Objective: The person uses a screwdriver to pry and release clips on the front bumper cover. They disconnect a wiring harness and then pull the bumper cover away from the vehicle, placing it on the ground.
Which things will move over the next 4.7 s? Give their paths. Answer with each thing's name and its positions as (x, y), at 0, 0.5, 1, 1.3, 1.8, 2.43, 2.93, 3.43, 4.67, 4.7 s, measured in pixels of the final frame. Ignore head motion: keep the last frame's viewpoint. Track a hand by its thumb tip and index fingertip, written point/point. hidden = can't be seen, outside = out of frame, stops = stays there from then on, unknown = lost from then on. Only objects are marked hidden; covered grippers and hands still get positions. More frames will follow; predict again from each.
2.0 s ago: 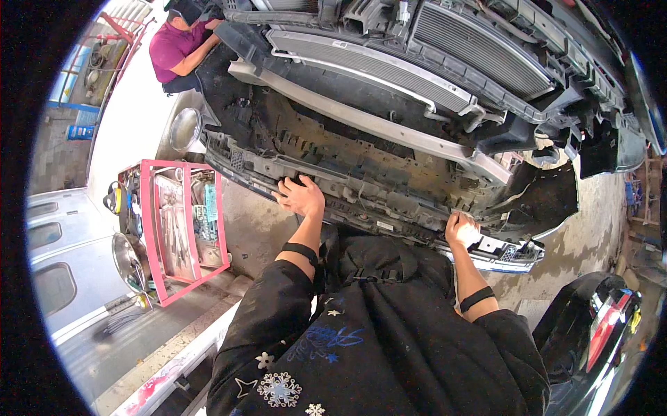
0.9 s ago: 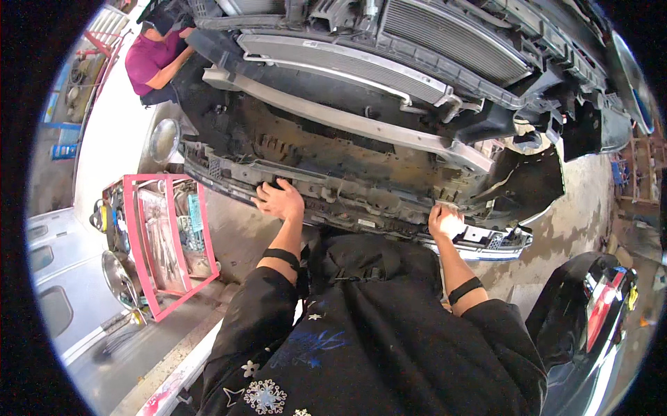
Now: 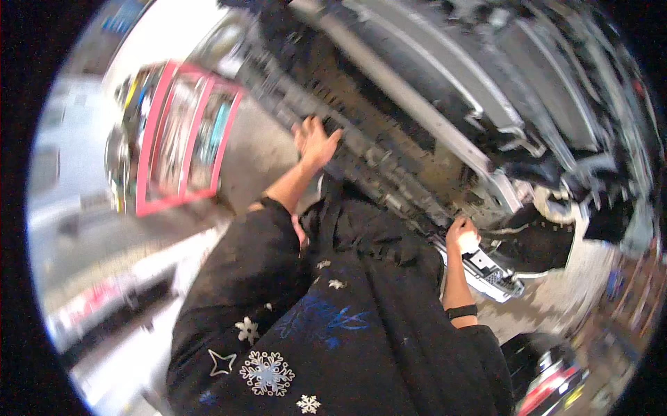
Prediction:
black front bumper cover: (375, 175) (391, 163) (390, 164) (386, 163) (382, 166) (378, 167) (390, 182) (388, 179) stops
left hand: (336, 131)/(315, 116) (305, 330)/(310, 291) (330, 305)/(314, 277) (325, 305)/(311, 281) (321, 307)/(310, 287) (297, 310)/(299, 299) (357, 150)/(318, 113) (356, 154)/(320, 111) (356, 146)/(317, 112) (356, 146)/(317, 111)

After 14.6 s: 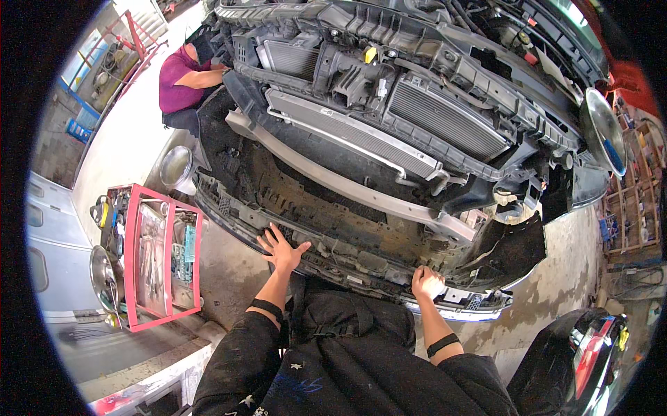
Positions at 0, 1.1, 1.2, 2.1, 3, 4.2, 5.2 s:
blue-handled clip pry screwdriver: (614, 155) (614, 155) (614, 155) (608, 146) (582, 224) (417, 263) (422, 264)
right hand: (422, 267)/(422, 272) (422, 267)/(422, 273) (422, 267)/(422, 273) (613, 143)/(617, 145) (573, 220)/(569, 219) (417, 268)/(423, 267) (420, 269)/(426, 269)

